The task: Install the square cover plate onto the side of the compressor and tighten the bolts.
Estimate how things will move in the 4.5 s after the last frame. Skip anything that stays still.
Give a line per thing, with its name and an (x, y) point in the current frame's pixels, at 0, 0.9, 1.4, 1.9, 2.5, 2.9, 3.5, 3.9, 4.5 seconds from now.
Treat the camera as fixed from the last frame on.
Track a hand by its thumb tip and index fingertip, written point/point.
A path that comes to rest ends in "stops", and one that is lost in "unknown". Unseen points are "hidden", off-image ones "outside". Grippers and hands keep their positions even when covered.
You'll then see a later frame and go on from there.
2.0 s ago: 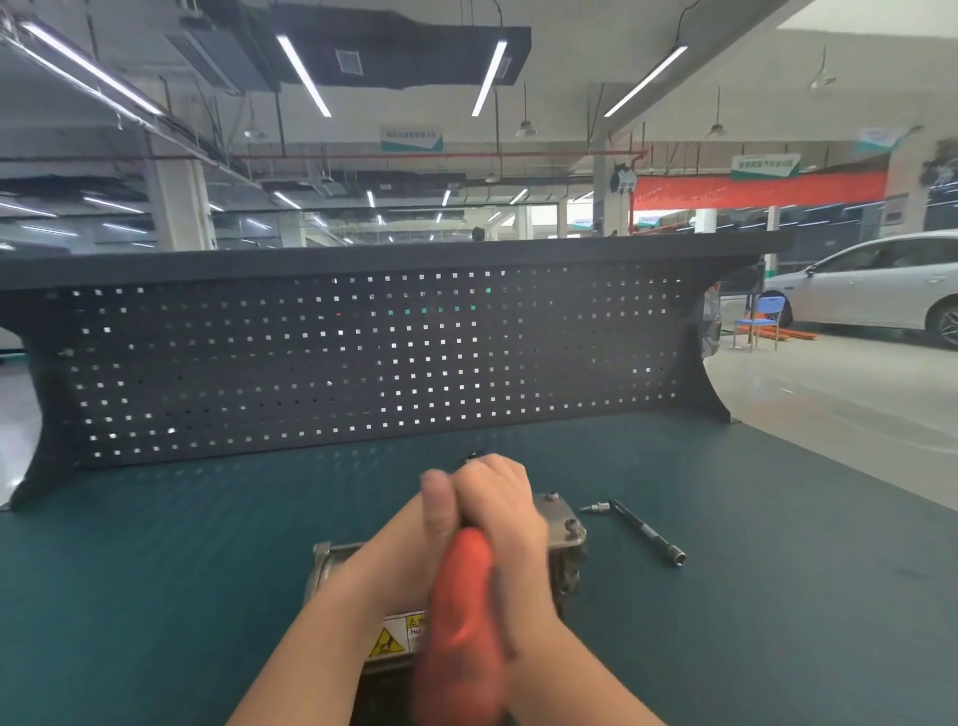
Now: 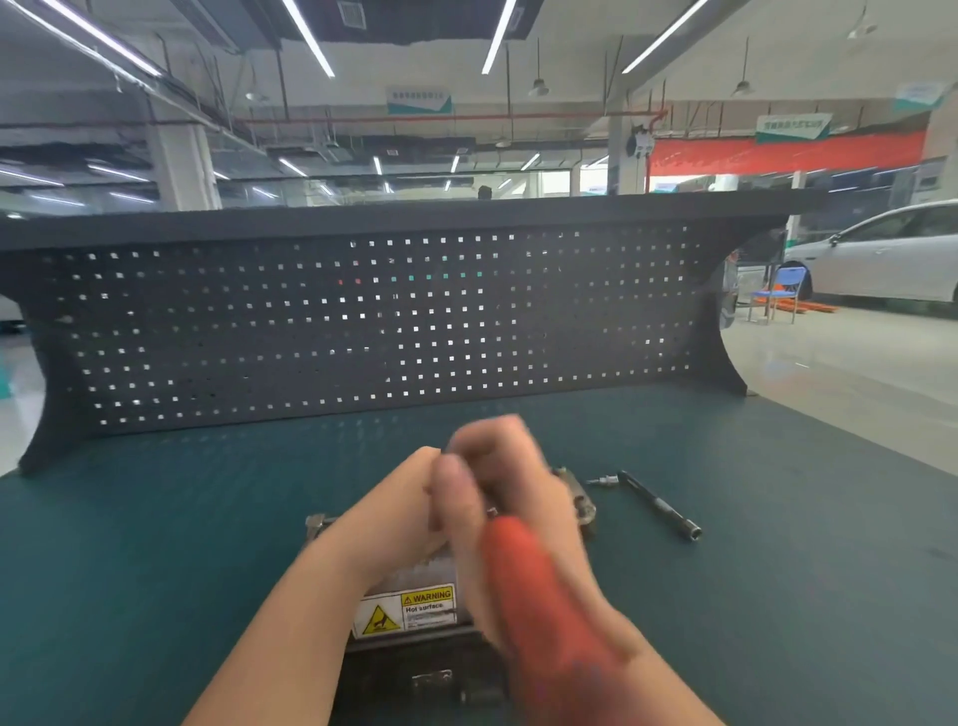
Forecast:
ratchet wrench with red handle: (509, 539) (641, 429) (633, 430) (653, 421) (662, 461) (628, 478) (578, 394) (609, 419) (617, 434)
left hand: (487, 491)/(487, 488) (513, 515)/(539, 471) (507, 522)/(515, 477) (509, 517)/(530, 474) (521, 491)/(539, 468) (513, 482)/(532, 469) (525, 465)/(534, 459) stops
right hand: (432, 468)/(428, 471) (609, 371)/(603, 402) (610, 371)/(614, 400) (601, 360)/(597, 401) (605, 382)/(596, 429) (558, 392)/(559, 452) (538, 363)/(561, 385) (551, 388)/(501, 432) (502, 416)/(532, 445)

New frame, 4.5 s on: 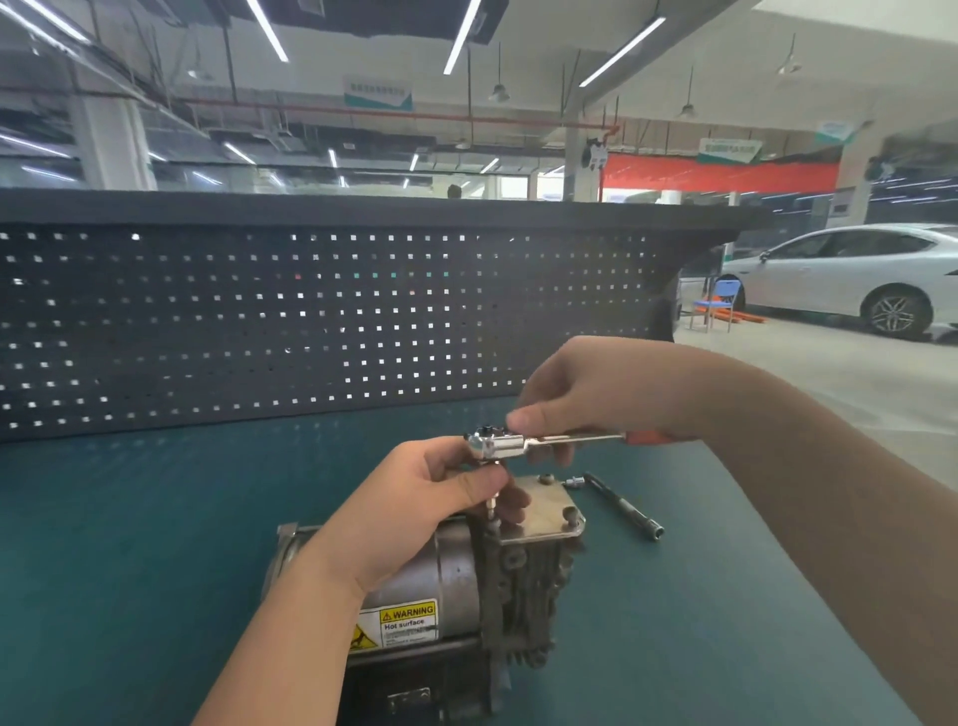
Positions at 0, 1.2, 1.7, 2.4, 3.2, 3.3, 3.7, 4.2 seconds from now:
ratchet wrench with red handle: (606, 437) (531, 541) (652, 450) (570, 518) (579, 409) (590, 404) (651, 461) (592, 441)
left hand: (506, 470)/(522, 468) (495, 494)/(502, 497) (505, 486)/(518, 476) (516, 491)/(529, 481) (524, 502)/(523, 474) (523, 494)/(522, 477) (523, 493)/(533, 485) (524, 494)/(534, 482)
right hand: (489, 420)/(519, 449) (432, 502)/(468, 511) (567, 418)/(573, 444) (493, 452)/(539, 497) (547, 389)/(574, 410) (542, 391)/(591, 410) (627, 435)/(629, 505) (506, 448)/(513, 429)

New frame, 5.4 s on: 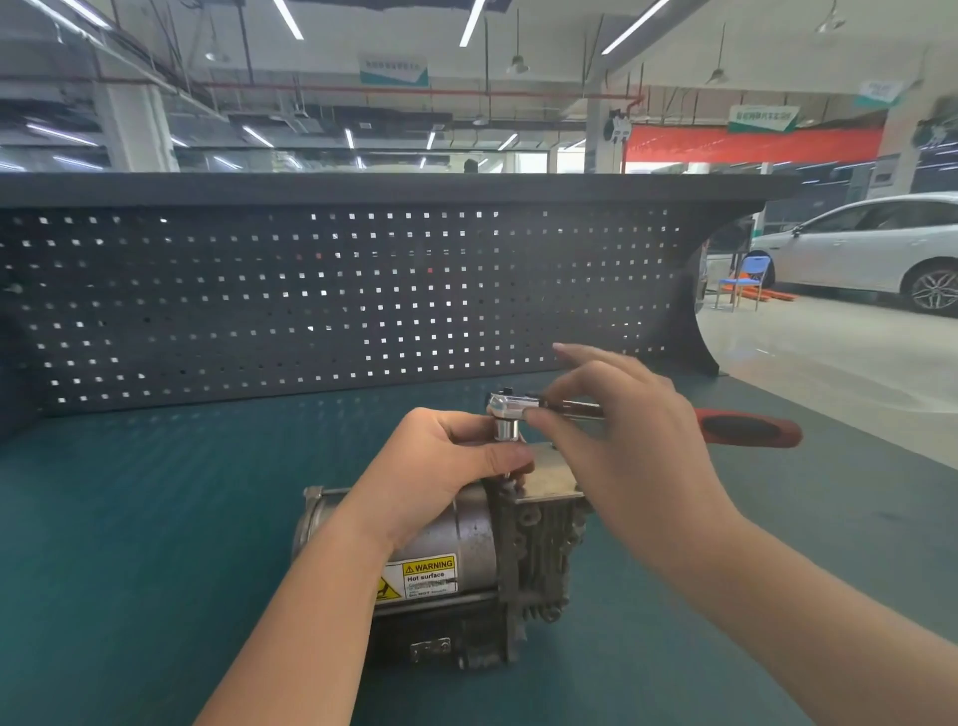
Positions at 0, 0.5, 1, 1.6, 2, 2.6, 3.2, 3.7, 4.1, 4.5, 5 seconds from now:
ratchet wrench with red handle: (647, 419) (655, 376) (675, 429) (665, 403) (692, 413) (633, 455) (638, 460) (641, 465) (644, 466) (693, 430) (714, 428)
left hand: (526, 455)/(535, 442) (533, 492)/(550, 451) (521, 497)/(539, 472) (540, 490)/(534, 465) (526, 498)/(519, 494) (542, 480)/(523, 478) (528, 484)/(523, 469) (523, 477)/(530, 481) (491, 434)/(515, 434) (517, 398)/(524, 428) (543, 399)/(573, 406)
right hand: (520, 407)/(540, 408) (575, 370)/(604, 384) (587, 386)/(631, 430) (592, 385)/(639, 413) (658, 357)/(638, 375) (605, 400)/(559, 411) (617, 401)/(568, 413) (620, 404)/(569, 419) (624, 404)/(571, 415) (648, 385)/(637, 401) (667, 384)/(659, 410)

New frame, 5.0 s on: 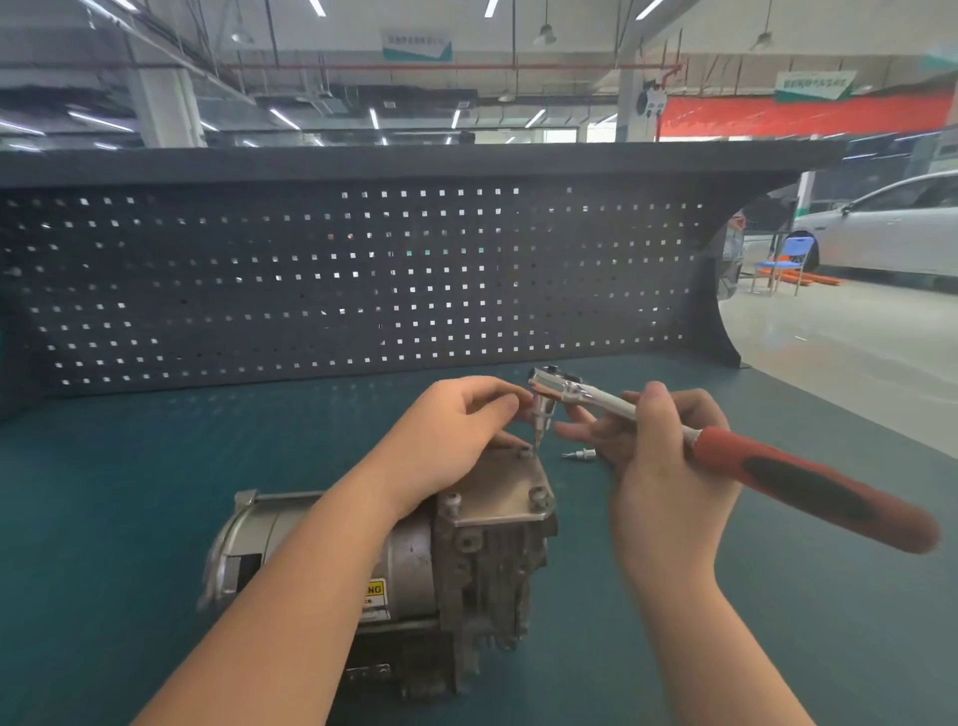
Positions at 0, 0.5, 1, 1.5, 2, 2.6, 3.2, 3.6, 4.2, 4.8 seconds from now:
ratchet wrench with red handle: (698, 443) (695, 422) (694, 418) (681, 389) (657, 435) (664, 443) (679, 470) (635, 397) (637, 439) (638, 450)
metal compressor with warning label: (389, 576) (389, 577) (389, 577) (389, 577) (389, 577) (389, 577) (389, 577) (413, 570) stops
left hand: (509, 398)/(541, 407) (553, 417)/(570, 402) (548, 426)/(566, 405) (553, 411)/(564, 402) (551, 415)/(576, 406) (549, 419)/(576, 417) (553, 419)/(572, 421) (568, 436)/(577, 447) (471, 400)/(517, 420) (466, 437)/(513, 435)
right hand: (644, 388)/(633, 418) (581, 363)/(584, 385) (560, 376)/(558, 390) (568, 348)/(583, 399) (569, 355)/(564, 405) (586, 362)/(575, 422) (620, 406)/(615, 456) (598, 382)/(604, 403) (581, 378)/(597, 435) (585, 389)/(588, 445)

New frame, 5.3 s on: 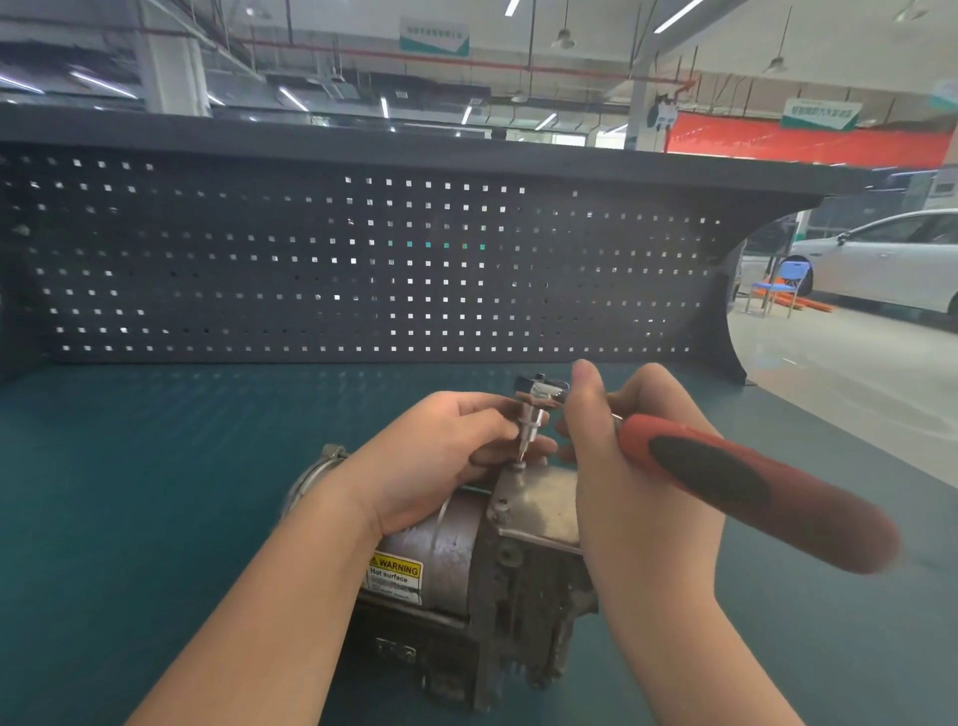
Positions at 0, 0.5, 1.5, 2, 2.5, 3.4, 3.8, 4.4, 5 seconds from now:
ratchet wrench with red handle: (636, 437) (666, 465) (813, 337) (646, 535) (590, 468) (682, 460) (747, 397) (724, 387) (716, 386)
metal compressor with warning label: (446, 566) (446, 566) (442, 577) (444, 582) (410, 547) (404, 554) stops
left hand: (513, 434)/(552, 430) (535, 430)/(557, 428) (524, 438)/(528, 474) (541, 526)/(529, 513) (488, 470)/(513, 469) (576, 399)/(577, 482) (522, 415)/(574, 439) (551, 436)/(577, 447) (575, 438)/(587, 449)
right hand: (558, 343)/(603, 419) (587, 399)/(617, 464) (799, 270)/(803, 317) (537, 589)/(552, 443) (509, 500)/(495, 448) (670, 388)/(614, 412) (738, 329)/(737, 398) (693, 325)/(699, 389) (658, 333)/(664, 374)

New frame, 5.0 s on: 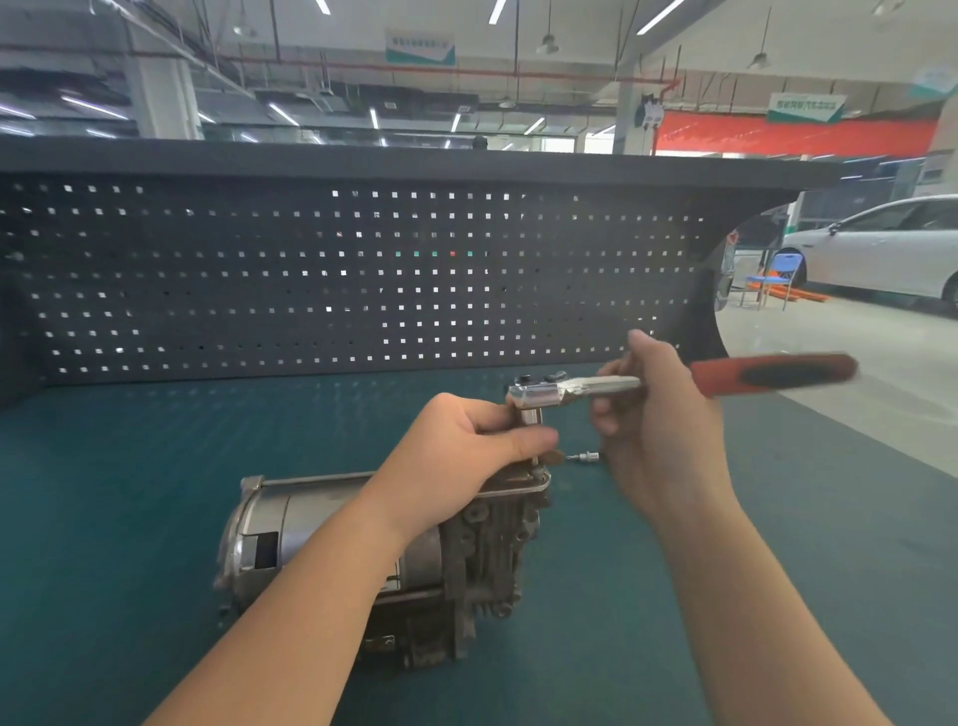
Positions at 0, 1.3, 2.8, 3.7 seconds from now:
ratchet wrench with red handle: (681, 380) (652, 374) (741, 357) (596, 408)
left hand: (551, 436)/(562, 447) (555, 435)/(572, 430) (579, 466)/(568, 402) (506, 411)/(534, 426)
right hand: (627, 332)/(630, 372) (603, 333)/(626, 365) (691, 309)/(697, 331) (588, 382)/(590, 377)

